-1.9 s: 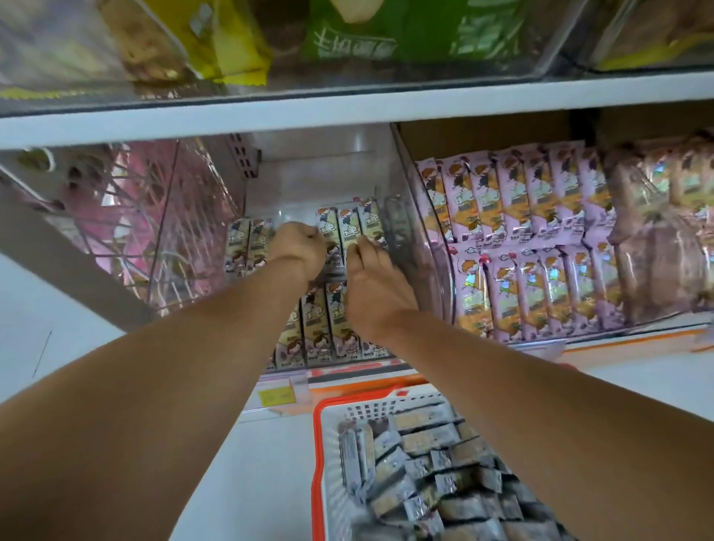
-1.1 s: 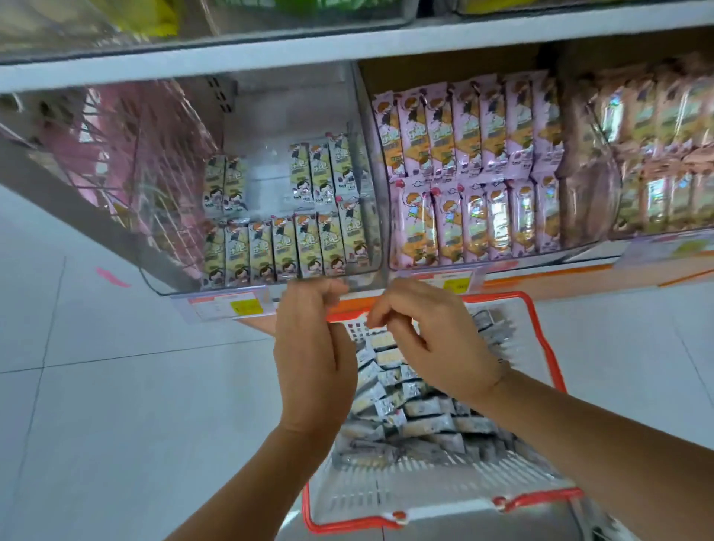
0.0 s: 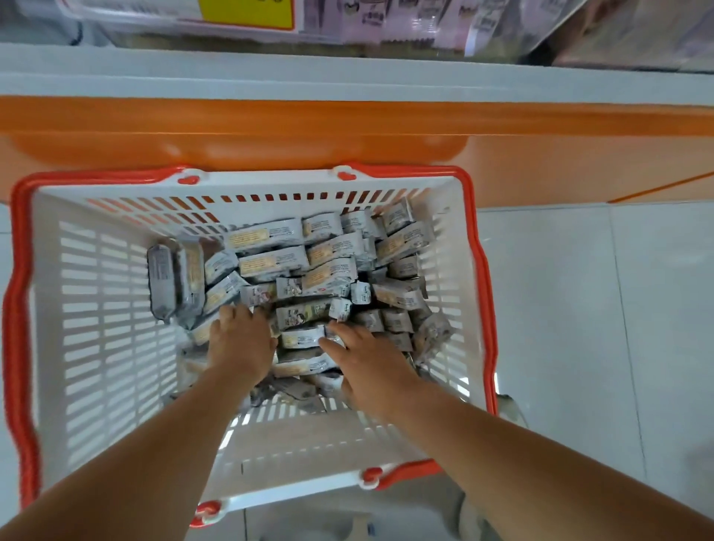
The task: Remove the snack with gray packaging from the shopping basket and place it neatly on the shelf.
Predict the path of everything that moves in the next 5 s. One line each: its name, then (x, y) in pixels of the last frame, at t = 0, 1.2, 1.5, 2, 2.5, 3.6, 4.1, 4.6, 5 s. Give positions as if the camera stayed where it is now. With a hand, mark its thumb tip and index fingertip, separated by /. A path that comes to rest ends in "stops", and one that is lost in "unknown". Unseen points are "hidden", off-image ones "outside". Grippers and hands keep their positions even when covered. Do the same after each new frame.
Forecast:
gray cartoon snack packet: hidden hidden hidden hidden hidden (252, 356) (270, 350) (228, 349) outside

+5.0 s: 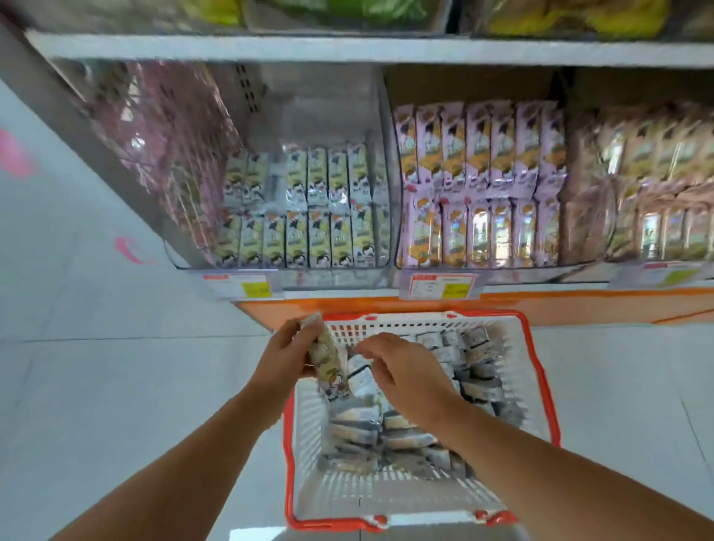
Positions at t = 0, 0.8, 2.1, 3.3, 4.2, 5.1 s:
gray cartoon snack packet: (326, 359) (264, 196) (278, 176) stops
gray cartoon snack packet: hidden hidden hidden (344, 458) (314, 396) (253, 226)
left hand: (322, 321)/(326, 329) (257, 194)/(254, 201) (269, 179)/(261, 154) (303, 434)/(284, 390) (252, 390)/(238, 334) (230, 335)/(223, 264)
right hand: (371, 351)/(353, 342) (315, 217)/(297, 195) (302, 205)/(301, 170) (357, 470)/(357, 455) (337, 392)/(312, 396) (261, 257)/(261, 231)

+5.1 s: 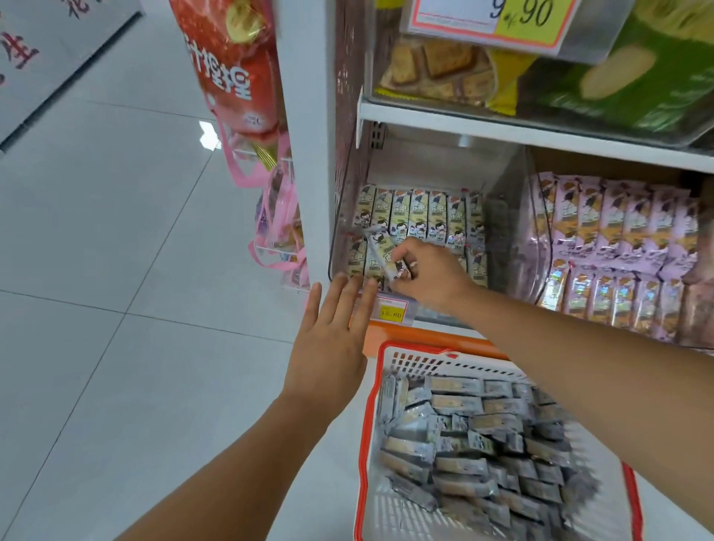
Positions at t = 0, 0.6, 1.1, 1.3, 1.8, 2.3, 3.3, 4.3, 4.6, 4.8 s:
gray cartoon snack packet: (386, 254) (383, 242) (419, 272) (417, 267) (375, 202) (359, 204) stops
left hand: (356, 350)/(366, 285) (354, 349)/(365, 285) (355, 352)/(365, 285) (357, 351)/(366, 285) (361, 338)/(366, 286) (359, 348)/(366, 295) (430, 439)/(413, 390) (474, 418)/(478, 382) (470, 410)/(470, 389) (487, 414)/(482, 389)
right hand: (390, 284)/(392, 260) (368, 263)/(397, 239) (432, 244)/(429, 207) (395, 280)/(422, 236) (368, 214)/(375, 199) (400, 237)/(384, 214) (503, 406)/(498, 378) (506, 414)/(511, 388) (503, 419)/(512, 408) (507, 399)/(530, 408)

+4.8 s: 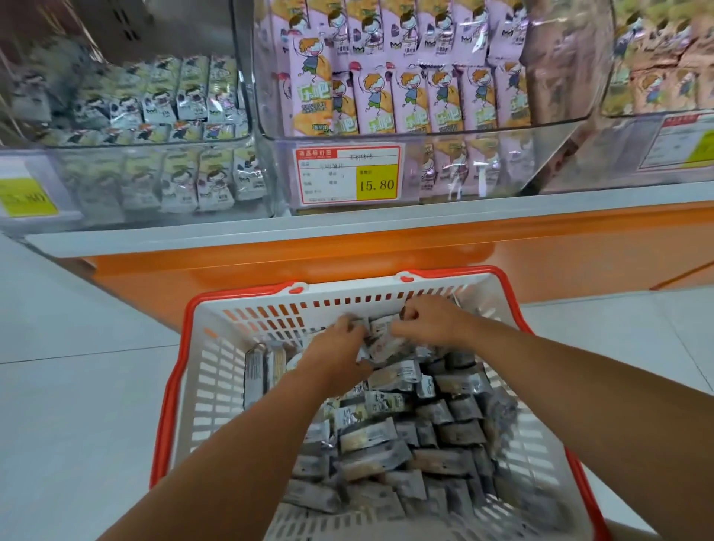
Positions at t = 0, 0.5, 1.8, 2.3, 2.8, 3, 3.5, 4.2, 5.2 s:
gray cartoon snack packet: (379, 330) (381, 331) (58, 59) (134, 79) (108, 84) (89, 76) stops
gray cartoon snack packet: hidden hidden hidden hidden hidden (338, 384) (338, 384) (332, 387) (106, 309)
left hand: (373, 359)/(367, 329) (352, 357)/(361, 345) outside (14, 200)/(11, 130) (15, 202)/(6, 127) outside (163, 395)/(154, 336) (201, 442)/(184, 394) outside/(37, 318)
right hand: (389, 330)/(416, 331) (384, 301)/(392, 302) outside (83, 60)/(119, 51) (81, 109)/(93, 57) (60, 74)/(60, 36) (214, 281)/(203, 311) (347, 398)/(327, 392) (100, 375)/(44, 300)

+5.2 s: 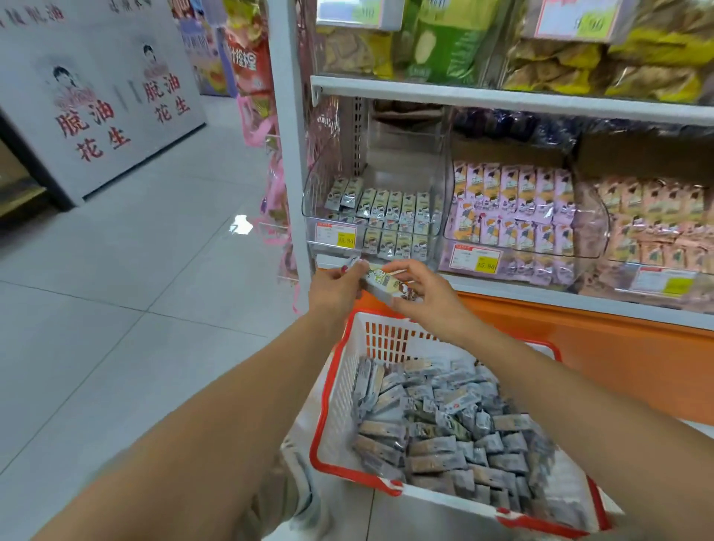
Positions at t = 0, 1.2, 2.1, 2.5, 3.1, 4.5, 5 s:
gray cartoon snack packet: (384, 281) (366, 193) stops
gray cartoon snack packet: hidden hidden hidden (452, 398) (432, 377) (386, 183) (379, 196)
left hand: (363, 260)/(365, 278) (350, 243)/(352, 211) (352, 399)/(341, 364) (351, 409)/(335, 366) (351, 403)/(338, 363) (354, 241)/(353, 214) (349, 261)/(354, 219)
right hand: (385, 299)/(381, 270) (366, 210)/(368, 187) (432, 393)/(425, 387) (461, 417)/(462, 382) (434, 374)/(439, 365) (393, 176)/(404, 177) (369, 196)/(381, 202)

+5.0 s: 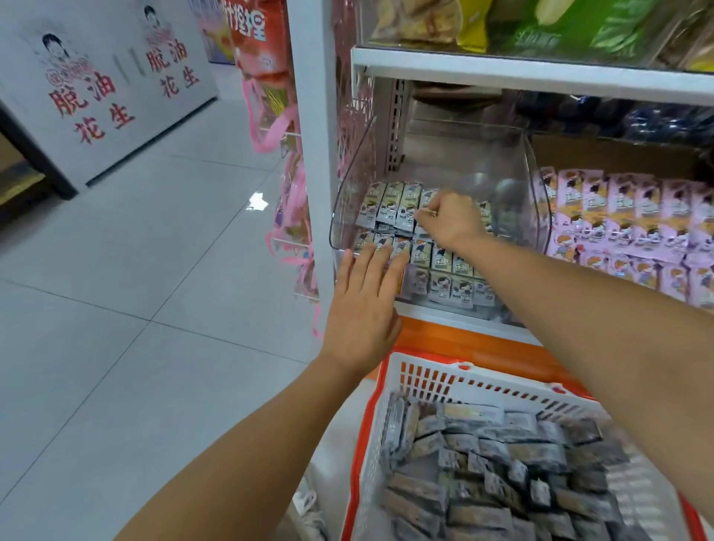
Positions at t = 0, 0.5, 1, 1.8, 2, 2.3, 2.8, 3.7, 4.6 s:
gray cartoon snack packet: hidden hidden (497, 486) (473, 459) (474, 471) (457, 435) (433, 239) (446, 211) (471, 230)
left hand: (391, 307)/(399, 252) (402, 367)/(399, 319) (403, 480)/(388, 429) (416, 448)/(419, 453) (433, 425)/(458, 460) (472, 414)/(458, 408) (436, 281)/(437, 246) (407, 265)/(401, 246) (465, 411)/(454, 373)
right hand: (416, 210)/(430, 218) (467, 276)/(446, 279) (494, 498)/(483, 467) (478, 471)/(464, 446) (495, 479)/(462, 464) (518, 451)/(477, 427) (459, 239)/(455, 221) (454, 208)/(459, 199) (568, 387)/(548, 387)

